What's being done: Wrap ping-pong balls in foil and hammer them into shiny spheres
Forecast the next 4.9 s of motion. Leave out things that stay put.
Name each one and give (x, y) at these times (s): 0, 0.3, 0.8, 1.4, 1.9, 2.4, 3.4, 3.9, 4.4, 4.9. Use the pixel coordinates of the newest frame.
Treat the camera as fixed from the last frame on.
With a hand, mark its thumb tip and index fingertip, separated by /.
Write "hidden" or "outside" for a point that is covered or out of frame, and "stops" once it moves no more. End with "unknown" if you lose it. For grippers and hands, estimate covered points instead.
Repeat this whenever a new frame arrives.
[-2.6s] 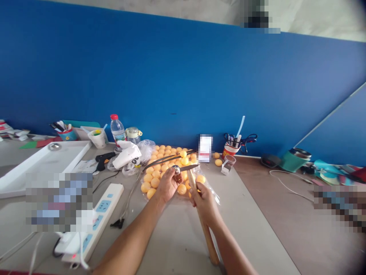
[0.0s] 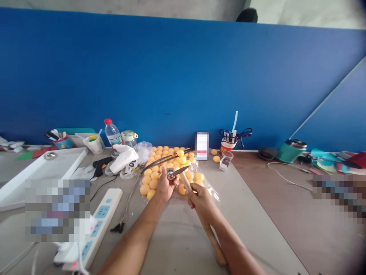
shiny foil-wrapped ball: (170, 174) (169, 174) (171, 171) (172, 172) (171, 173) (177, 178) (182, 183) (183, 183) (180, 180) (177, 176)
wooden-handled hammer: (198, 211) (201, 213) (221, 202) (221, 201) (217, 204) (221, 200) stops
left hand: (165, 166)/(174, 173) (163, 166)/(172, 171) (172, 172)/(172, 165) (177, 174)/(175, 166) (181, 175)/(174, 171) (185, 182)/(182, 176) (187, 186)/(184, 177) (188, 186)/(184, 175) unknown
right hand: (187, 191)/(189, 196) (187, 192)/(188, 196) (214, 177)/(213, 182) (216, 184)/(214, 180) (215, 184)/(213, 181) (186, 195)/(185, 177) (183, 197)/(184, 177) (185, 193)/(184, 179) (185, 192)/(187, 176) (183, 197)/(184, 178)

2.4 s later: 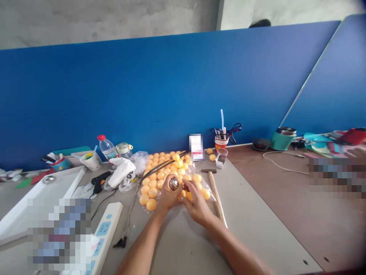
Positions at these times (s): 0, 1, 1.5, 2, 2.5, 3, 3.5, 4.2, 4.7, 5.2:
right hand: (184, 198)/(181, 181) (180, 201)/(179, 181) (183, 197)/(180, 183) (182, 196)/(183, 180) (181, 201)/(180, 182) (180, 208)/(177, 184) (180, 208)/(179, 180) (178, 212)/(176, 183) (178, 214)/(175, 184) (180, 206)/(179, 181)

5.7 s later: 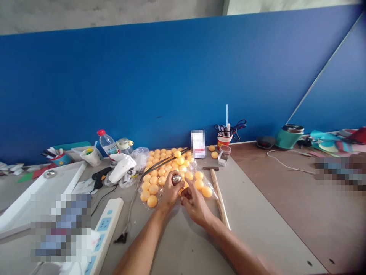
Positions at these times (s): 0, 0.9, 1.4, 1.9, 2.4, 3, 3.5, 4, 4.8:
right hand: (183, 198)/(182, 179) (184, 200)/(181, 180) (184, 201)/(181, 182) (182, 204)/(180, 179) (181, 204)/(180, 179) (181, 205)/(179, 181) (182, 204)/(180, 180) (180, 205)/(181, 179) (180, 208)/(179, 180)

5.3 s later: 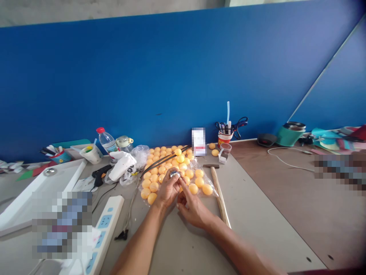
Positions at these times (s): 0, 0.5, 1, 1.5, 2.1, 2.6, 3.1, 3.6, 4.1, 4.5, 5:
left hand: (179, 176)/(177, 171) (178, 176)/(176, 172) (178, 175)/(175, 173) (177, 174)/(174, 175) (170, 169)/(174, 174) (167, 168)/(173, 167) (177, 175)/(174, 166) (180, 178)/(176, 169) (183, 181)/(177, 171) (183, 180)/(177, 172) (177, 174)/(174, 175)

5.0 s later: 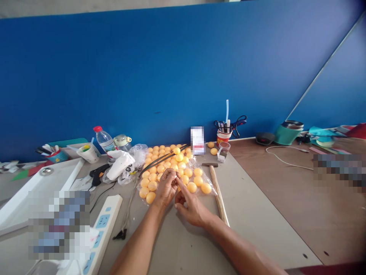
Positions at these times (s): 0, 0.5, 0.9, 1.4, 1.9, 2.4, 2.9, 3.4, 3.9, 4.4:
shiny foil-wrapped ball: (173, 175) (168, 177) (168, 177) (168, 176) (166, 175) (167, 172) (165, 174) (166, 176) stops
left hand: (176, 173)/(172, 174) (167, 167)/(167, 171) (168, 167)/(168, 171) (168, 167)/(168, 171) (163, 167)/(167, 169) (174, 173)/(169, 168) (174, 171)/(168, 169) (166, 167)/(166, 171) stops

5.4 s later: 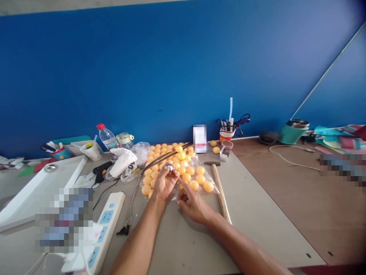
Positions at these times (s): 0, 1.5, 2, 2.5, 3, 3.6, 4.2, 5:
shiny foil-wrapped ball: (169, 168) (172, 174) (171, 172) (171, 168) (170, 168) (175, 174) (192, 177) (203, 189)
left hand: (170, 168)/(169, 166) (174, 168)/(172, 171) (167, 164)/(173, 165) (173, 171)/(170, 159) (167, 165)/(173, 167) (169, 166)/(177, 172) (184, 174)/(185, 176) (183, 174)/(184, 181)
right hand: (182, 203)/(176, 180) (182, 203)/(176, 179) (182, 204)/(176, 179) (182, 204)/(176, 180) (182, 204)/(176, 179) (183, 189)/(180, 177) (196, 174)/(191, 177) (199, 178)/(199, 184)

